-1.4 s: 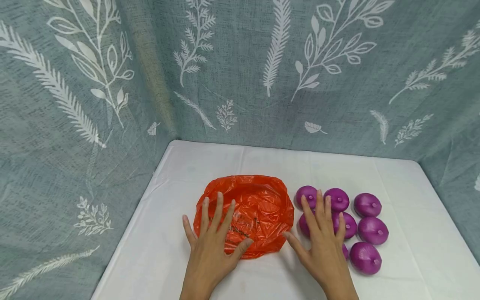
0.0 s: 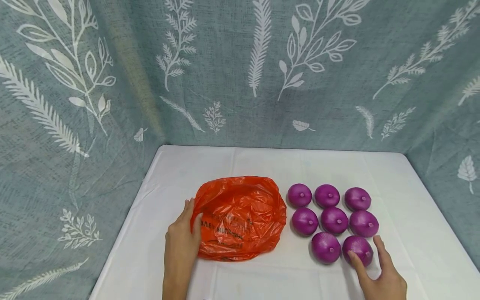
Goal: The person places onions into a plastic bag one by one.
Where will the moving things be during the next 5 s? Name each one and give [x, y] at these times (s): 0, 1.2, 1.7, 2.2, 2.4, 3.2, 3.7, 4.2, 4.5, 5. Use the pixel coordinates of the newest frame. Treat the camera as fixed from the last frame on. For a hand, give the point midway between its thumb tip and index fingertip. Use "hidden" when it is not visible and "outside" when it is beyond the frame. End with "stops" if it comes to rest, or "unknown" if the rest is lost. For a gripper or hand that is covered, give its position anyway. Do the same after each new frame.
purple onion: [358, 251] [347, 224] [292, 194] [252, 197] [245, 201] [228, 203] [226, 201] [225, 201] stops
right hand: [352, 241] [334, 219] [281, 195] [240, 194] [233, 198] [214, 197] [211, 196] [212, 198] [222, 198] [273, 180]

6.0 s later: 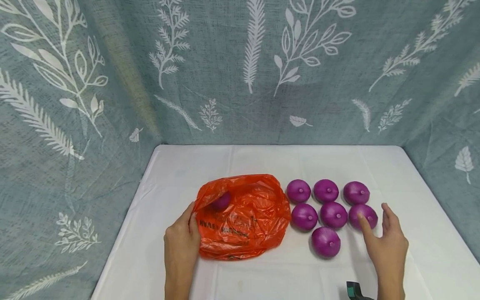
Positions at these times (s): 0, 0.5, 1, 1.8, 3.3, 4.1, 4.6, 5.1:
purple onion: [363, 217] [363, 217] [364, 217] [371, 211] [270, 180] [245, 198] stops
right hand: [360, 207] [354, 212] [356, 212] [361, 207] [260, 181] [234, 197] stops

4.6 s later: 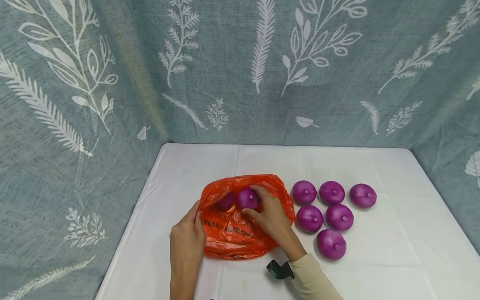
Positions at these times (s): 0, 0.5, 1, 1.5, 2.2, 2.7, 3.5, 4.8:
purple onion: [363, 196] [363, 196] [363, 196] [363, 196] [363, 196] [363, 196] [363, 195] [366, 177]
right hand: [237, 196] [236, 194] [237, 194] [241, 194] [303, 170] [361, 173] [353, 190] [356, 174]

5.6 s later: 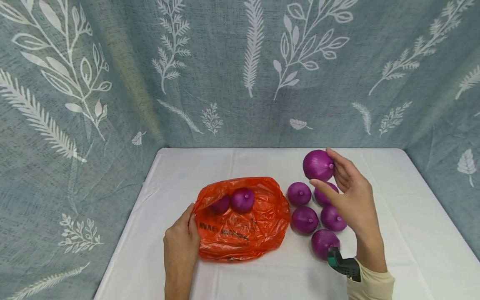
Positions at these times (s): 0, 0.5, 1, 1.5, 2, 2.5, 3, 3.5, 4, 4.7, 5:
purple onion: [318, 166] [284, 178] [269, 193] [265, 197] stops
right hand: [308, 167] [274, 178] [258, 191] [253, 195] [253, 196] [255, 196] [262, 191] [285, 189] [316, 200] [337, 238] [334, 246]

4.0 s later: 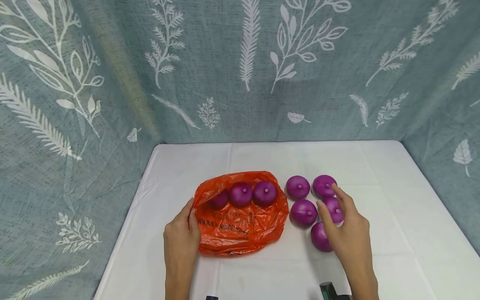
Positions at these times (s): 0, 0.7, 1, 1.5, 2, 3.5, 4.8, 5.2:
purple onion: [321, 237] [321, 237] [321, 237] [321, 237] [323, 239] [256, 206] [211, 219] [209, 218]
right hand: [314, 194] [335, 231] [332, 238] [315, 234] [310, 233] [244, 204] [200, 215] [198, 216]

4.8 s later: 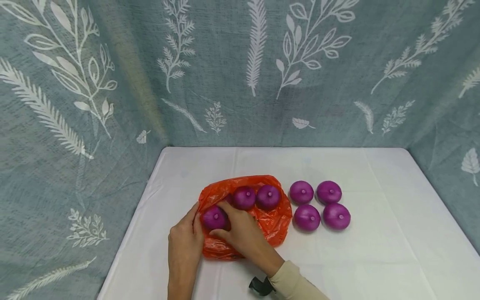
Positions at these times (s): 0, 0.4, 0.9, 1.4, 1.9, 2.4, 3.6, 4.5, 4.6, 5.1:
right hand: [205, 215] [203, 217] [203, 216] [206, 214] [225, 200] [261, 180] [328, 201] [327, 208] stops

